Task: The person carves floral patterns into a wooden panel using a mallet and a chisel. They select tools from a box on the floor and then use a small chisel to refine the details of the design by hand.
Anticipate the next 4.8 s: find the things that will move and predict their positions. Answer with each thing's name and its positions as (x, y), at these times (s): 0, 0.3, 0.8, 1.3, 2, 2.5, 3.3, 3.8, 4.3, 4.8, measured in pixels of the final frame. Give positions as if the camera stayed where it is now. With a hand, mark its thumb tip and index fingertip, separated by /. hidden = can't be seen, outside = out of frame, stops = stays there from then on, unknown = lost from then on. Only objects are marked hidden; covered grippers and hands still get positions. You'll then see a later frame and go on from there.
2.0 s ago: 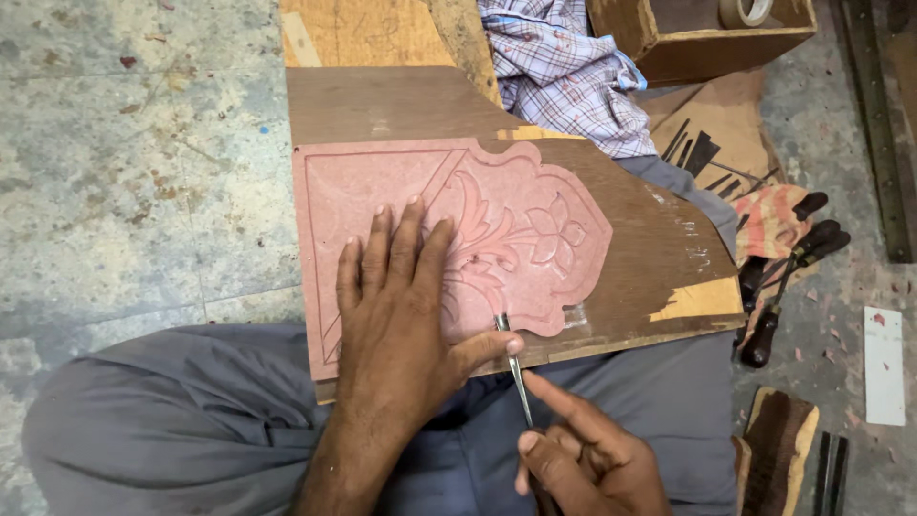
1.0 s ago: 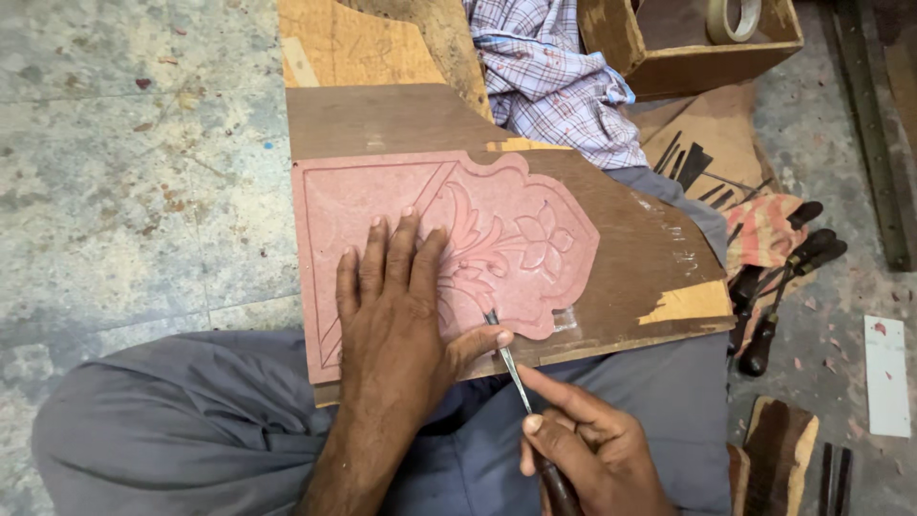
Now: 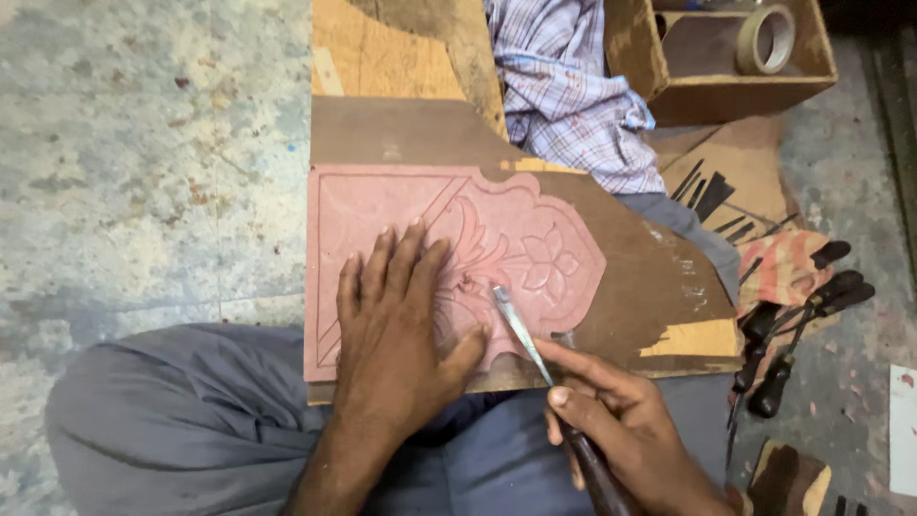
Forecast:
steel chisel with dark wooden handle: (559, 400) (538, 432) (507, 445) (506, 442) (533, 423) (548, 400) (558, 385) (544, 424) (502, 445) (507, 433)
left hand: (478, 332)/(438, 243) (475, 318)/(434, 239) (498, 369)/(431, 240) (497, 365)/(429, 239) (501, 349)/(426, 243) (494, 335)/(430, 243) (491, 328)/(428, 241) (465, 307)/(432, 241) (498, 371)/(427, 247) (498, 359)/(426, 242)
right hand: (554, 406)/(529, 358) (538, 441)/(531, 387) (503, 453)/(508, 397) (503, 441)/(505, 396) (539, 431)/(516, 377) (553, 399)/(514, 354) (551, 378)/(513, 346) (547, 434)/(532, 379) (502, 449)/(495, 393) (511, 436)/(499, 386)

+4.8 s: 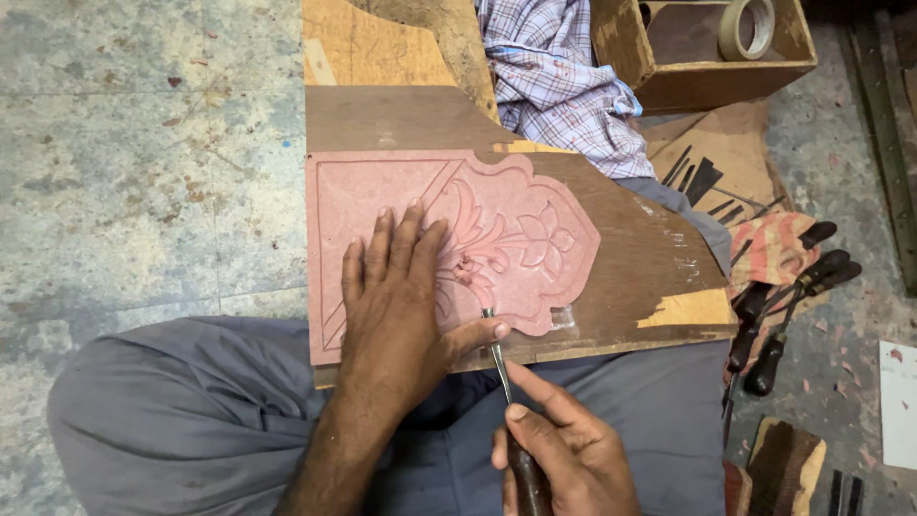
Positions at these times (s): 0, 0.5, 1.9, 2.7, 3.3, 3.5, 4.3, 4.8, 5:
steel chisel with dark wooden handle: (513, 409) (515, 410) (561, 370) (505, 414) (510, 409) (520, 404) (552, 376) (556, 345) (580, 336)
left hand: (505, 336)/(437, 222) (503, 340)/(433, 221) (492, 310)/(431, 225) (497, 328)/(428, 211) (501, 330)/(422, 213) (500, 325)/(418, 215) (496, 304)/(413, 214) (483, 299)/(415, 207) (477, 306)/(414, 204)
right hand: (517, 410)/(505, 366) (518, 411)/(505, 371) (560, 361)/(519, 337) (507, 419)/(496, 367) (515, 410)/(501, 362) (527, 406)/(506, 356) (550, 365)/(517, 332) (549, 340)/(509, 316) (577, 337)/(546, 300)

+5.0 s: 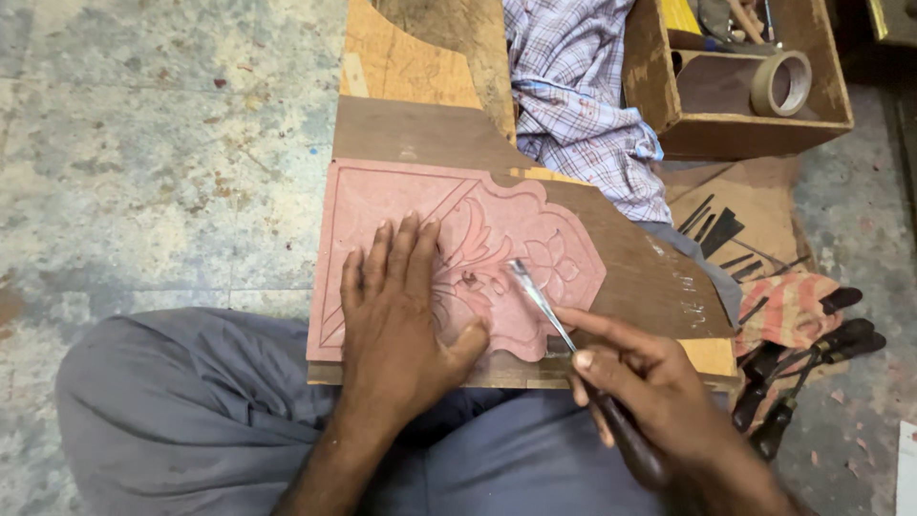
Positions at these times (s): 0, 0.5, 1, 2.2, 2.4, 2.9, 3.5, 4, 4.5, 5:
steel chisel with dark wooden handle: (583, 363) (533, 426) (519, 421) (547, 403) (545, 384) (548, 406) (526, 411) (551, 386) (559, 359) (575, 356)
left hand: (481, 325)/(424, 220) (472, 314)/(421, 219) (506, 358)/(426, 227) (496, 333)/(426, 230) (487, 326)/(422, 228) (464, 306)/(421, 224) (501, 346)/(423, 224) (497, 332)/(420, 227) (492, 320)/(415, 225) (487, 326)/(412, 221)
right hand: (580, 364)/(551, 323) (523, 434)/(516, 376) (510, 429)/(507, 376) (537, 395)/(507, 345) (537, 381)/(504, 342) (546, 414)/(528, 356) (523, 422)/(511, 365) (542, 380)/(512, 345) (552, 356)/(514, 326) (560, 361)/(521, 332)

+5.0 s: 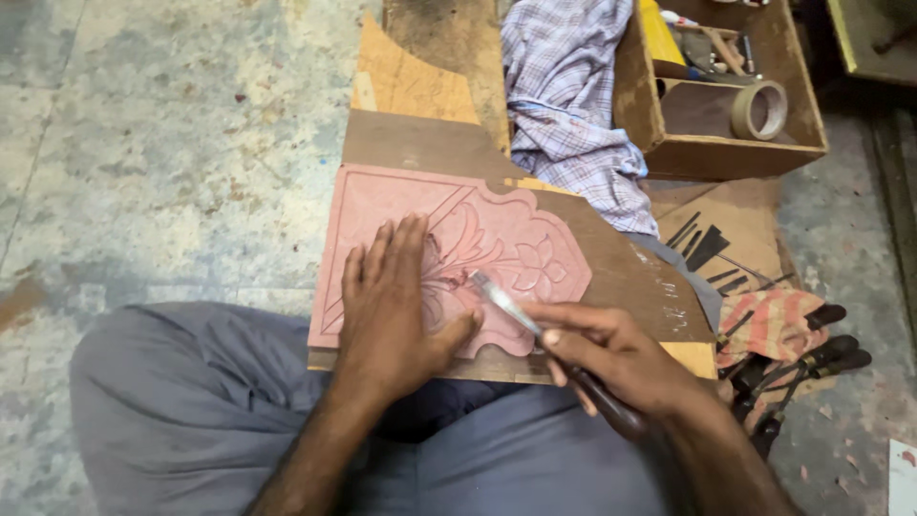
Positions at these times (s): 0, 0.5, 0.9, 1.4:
steel chisel with dark wooden handle: (557, 348) (540, 392) (535, 388) (543, 363)
left hand: (476, 316)/(412, 215) (447, 289)/(424, 216) (493, 327)/(415, 217) (488, 311)/(421, 214)
right hand: (542, 351)/(509, 326) (537, 391)/(514, 347) (524, 387)/(501, 342) (536, 360)/(506, 327)

